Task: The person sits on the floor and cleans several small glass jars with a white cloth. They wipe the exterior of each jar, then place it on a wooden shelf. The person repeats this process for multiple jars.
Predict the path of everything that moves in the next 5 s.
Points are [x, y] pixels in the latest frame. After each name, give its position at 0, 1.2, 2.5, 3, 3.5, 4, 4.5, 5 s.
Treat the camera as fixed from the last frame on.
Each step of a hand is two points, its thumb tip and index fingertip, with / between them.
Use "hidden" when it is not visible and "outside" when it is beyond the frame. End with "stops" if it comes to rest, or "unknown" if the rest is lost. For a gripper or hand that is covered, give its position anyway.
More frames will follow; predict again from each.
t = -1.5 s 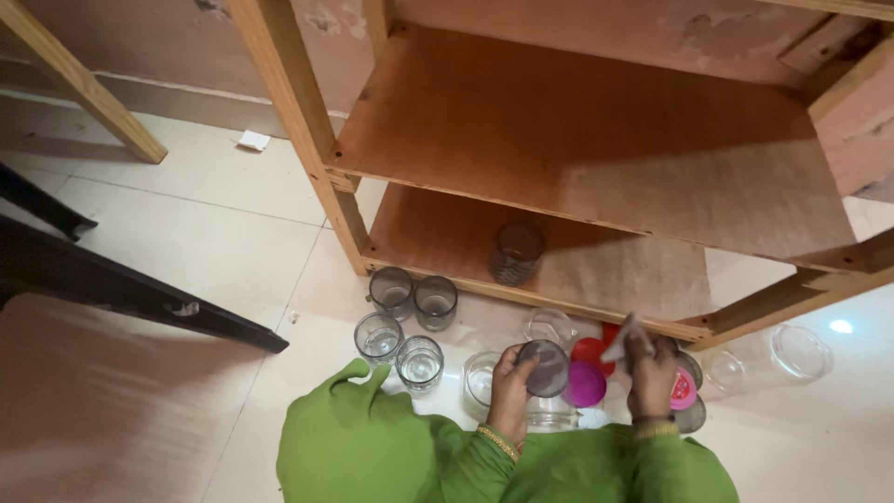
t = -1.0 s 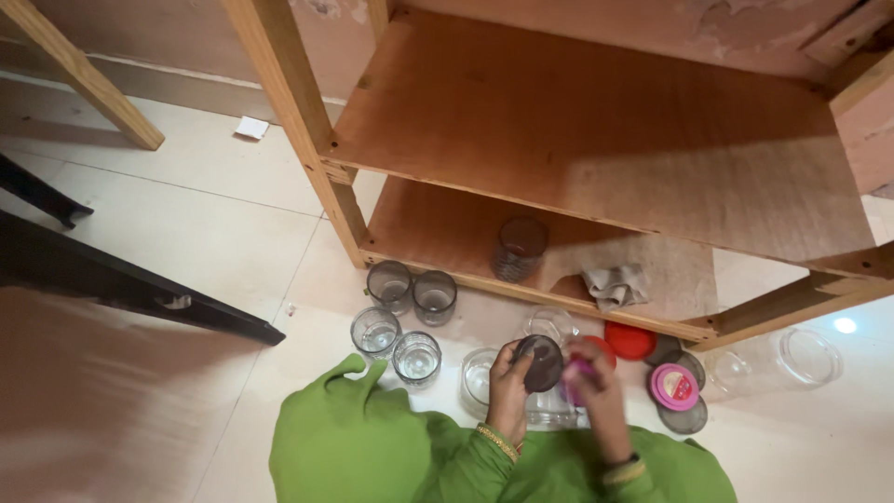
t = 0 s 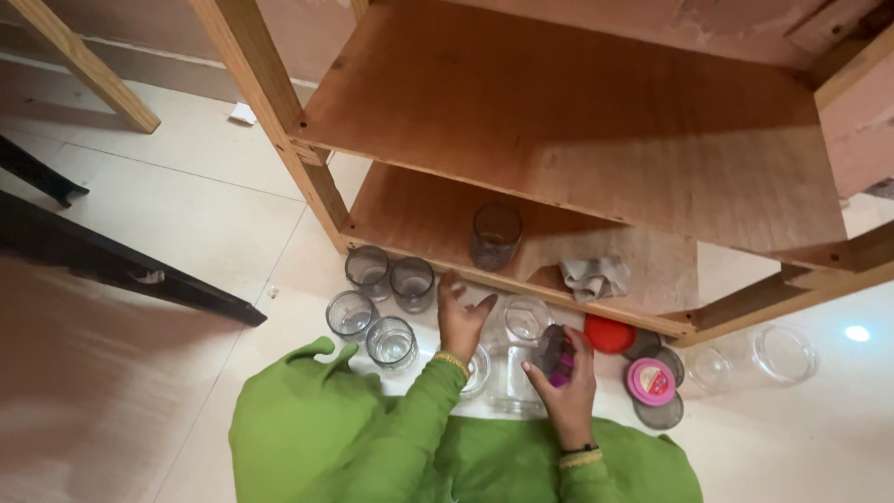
textured smoky glass jar: [494, 236] [504, 315] [496, 355] [491, 362] [486, 365] [492, 364] [475, 390] [482, 371]
dark grey round lid: [553, 355] [569, 355] [525, 361] [517, 370] [510, 371] [515, 369] [501, 395] [504, 371]
left hand: [494, 300]/[453, 271] [509, 348]/[493, 279] [505, 392]/[509, 321] [504, 403]/[503, 324] [490, 409]/[496, 327] [498, 406]/[501, 326] [479, 443]/[515, 358] [497, 413]/[497, 330]
right hand: [526, 365]/[567, 328] [541, 363]/[576, 330] [502, 388]/[543, 324] [504, 411]/[508, 345] [499, 417]/[500, 345] [486, 382]/[523, 327] [483, 421]/[480, 378] [487, 377]/[490, 346]

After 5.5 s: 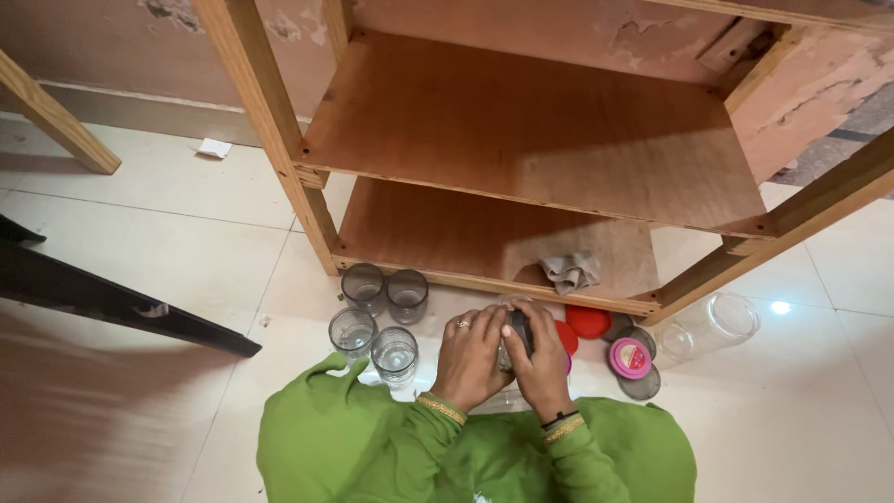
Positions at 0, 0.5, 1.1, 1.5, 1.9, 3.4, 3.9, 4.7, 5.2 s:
textured smoky glass jar: [499, 344] [510, 342] [492, 339] [498, 338] [506, 362] [519, 346] [515, 331] [474, 172] outside
dark grey round lid: [520, 335] [550, 339] [533, 338] [540, 338] [522, 350] [532, 322] [521, 294] [482, 102] hidden
left hand: [511, 363]/[504, 305] [492, 321]/[499, 314] [477, 321]/[473, 305] [486, 327]/[478, 305] [526, 400]/[503, 323] [533, 377]/[507, 306] [527, 368]/[495, 290] [507, 218]/[430, 123] outside
right hand: [507, 331]/[517, 305] [544, 342]/[548, 307] [532, 343]/[532, 316] [539, 333]/[535, 313] [516, 349]/[517, 321] [518, 369]/[578, 302] [500, 370]/[537, 310] [481, 232]/[536, 127] outside

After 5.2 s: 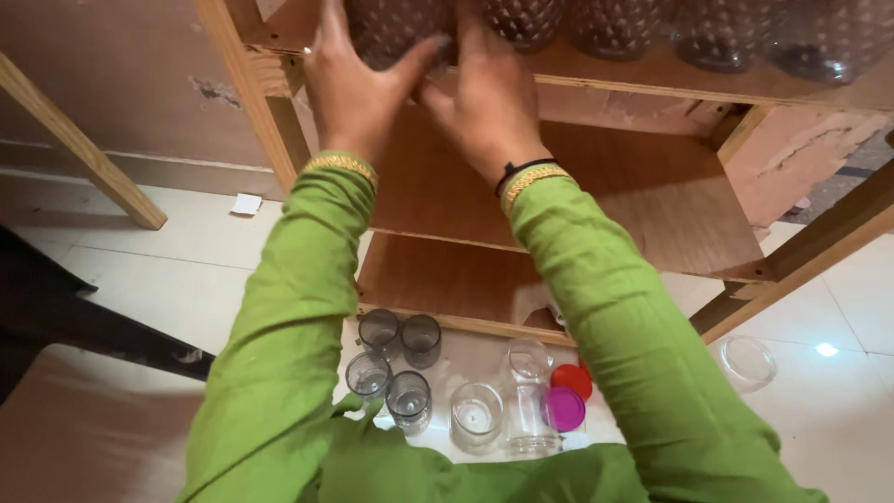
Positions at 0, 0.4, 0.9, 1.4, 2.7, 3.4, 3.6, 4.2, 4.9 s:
white cloth: [556, 313] [556, 313] [556, 313] [556, 313] [556, 313] [572, 310] [571, 316] [563, 328] [587, 395]
textured smoky glass jar: [408, 400] [408, 400] [408, 400] [408, 400] [408, 400] [408, 400] [408, 400] [408, 400] [424, 408]
left hand: [440, 37]/outside [429, 23]/[374, 10] [414, 26]/[356, 5] [392, 34]/[358, 13] [378, 142]/[352, 33] [374, 120]/[347, 51] [367, 115]/[346, 56] [427, 233]/[403, 183] [424, 391]/[422, 385]
right hand: [423, 80]/outside [435, 92]/[439, 56] [438, 106]/[435, 48] [447, 108]/[435, 55] [472, 161]/[468, 128] [556, 344]/[556, 320] [563, 345]/[580, 306] [570, 349]/[572, 338] [591, 398]/[594, 396]

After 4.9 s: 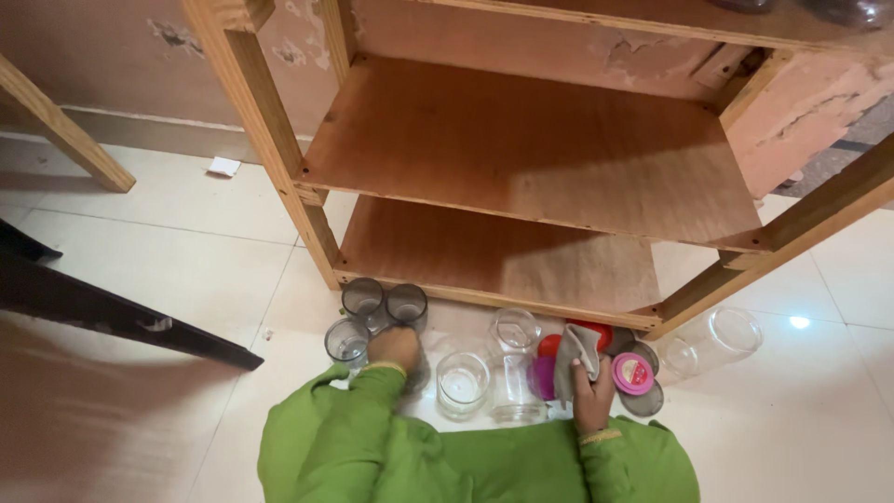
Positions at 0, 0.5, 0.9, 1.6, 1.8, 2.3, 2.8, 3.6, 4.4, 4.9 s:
white cloth: [576, 358] [536, 340] [518, 334] [527, 344] [527, 359] [525, 397] [523, 436] [516, 449] [522, 445] [513, 449]
textured smoky glass jar: [412, 372] [485, 334] [497, 359] [506, 373] [504, 379] [499, 382] [516, 387] [510, 391] stops
left hand: [412, 355]/[409, 349] [469, 315]/[467, 309] [493, 323]/[498, 336] [523, 341]/[516, 344] [507, 333]/[497, 350] [512, 342]/[498, 359] [515, 346]/[506, 350] [509, 344]/[500, 352] [506, 337]/[501, 350] [496, 338]/[494, 354]
right hand: [579, 361]/[582, 359] [532, 355]/[538, 334] [481, 386]/[516, 329] [484, 399]/[535, 341] [505, 401]/[523, 350] [480, 412]/[531, 344] [508, 408]/[538, 357] [515, 410]/[533, 365] [514, 410]/[528, 357] [519, 405]/[515, 358]

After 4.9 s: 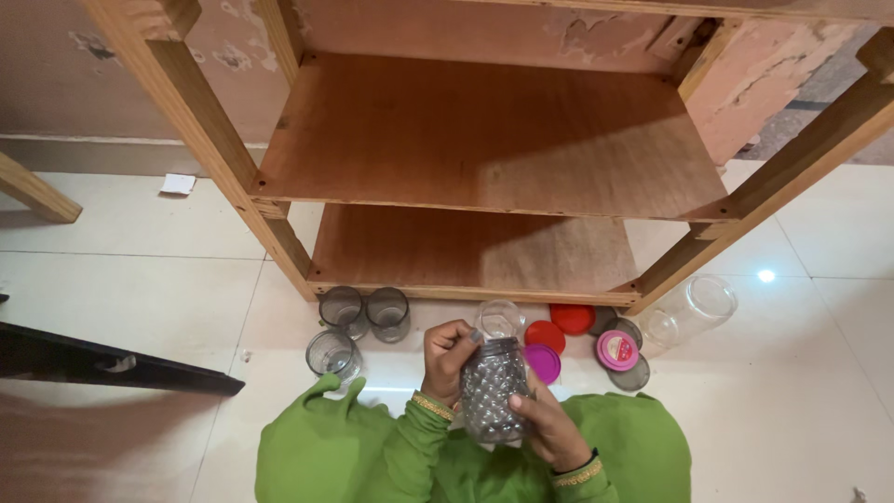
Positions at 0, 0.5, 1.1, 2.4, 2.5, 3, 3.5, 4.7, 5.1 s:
white cloth: [506, 443] [501, 435] [495, 426] [542, 372] [544, 376] [547, 341] [533, 365] [508, 343] [510, 343]
textured smoky glass jar: [494, 390] [489, 387] [495, 375] [509, 334] [501, 333] [498, 335] [515, 339] [508, 356] [512, 358]
left hand: [477, 333]/[478, 349] [502, 344]/[490, 352] [474, 316]/[473, 332] [534, 370]/[489, 307] [528, 363]/[478, 306] [513, 359]/[504, 311] [516, 358]/[531, 337] [493, 338]/[496, 316] [498, 346]/[497, 312]
right hand: [508, 398]/[499, 350] [469, 407]/[506, 343] [493, 400]/[514, 343] [527, 374]/[526, 358] [533, 374]/[533, 363] [540, 361]/[546, 339] [549, 360]/[542, 335] [502, 391]/[502, 354] [500, 381]/[499, 354]

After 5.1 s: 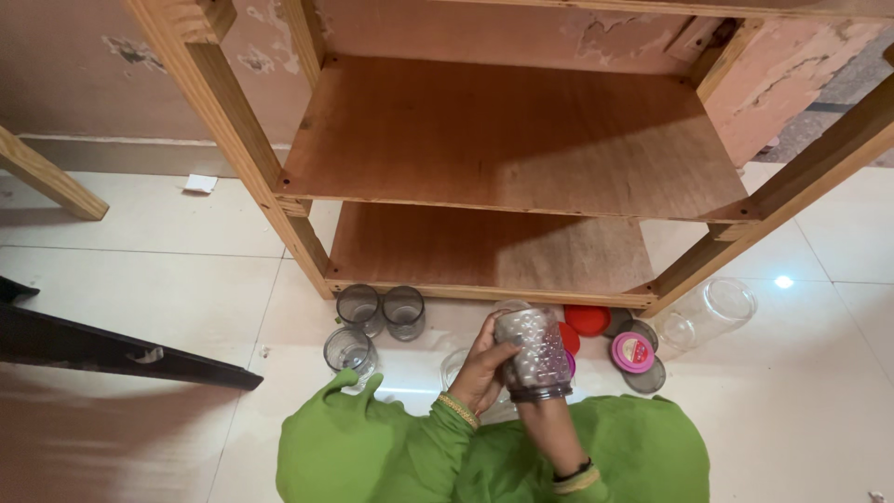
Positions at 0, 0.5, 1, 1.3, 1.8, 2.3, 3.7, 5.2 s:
white cloth: [528, 340] [515, 349] [513, 339] [506, 348] [504, 347] [503, 342] [506, 345] [558, 350]
textured smoky glass jar: [532, 354] [526, 351] [516, 349] [510, 350] [508, 351] [508, 354] [510, 357] [522, 349]
left hand: [519, 342]/[516, 309] [522, 339]/[517, 308] [502, 327]/[504, 309] [488, 319]/[501, 310] [482, 314]/[494, 309] [471, 311]/[494, 309] [473, 314]/[494, 315] [538, 389]/[540, 325]
right hand: [518, 377]/[518, 350] [508, 381]/[509, 348] [505, 380]/[506, 351] [498, 382]/[496, 354] [490, 385]/[484, 356] [504, 378]/[502, 351] [514, 389]/[511, 357] [562, 368]/[556, 353]

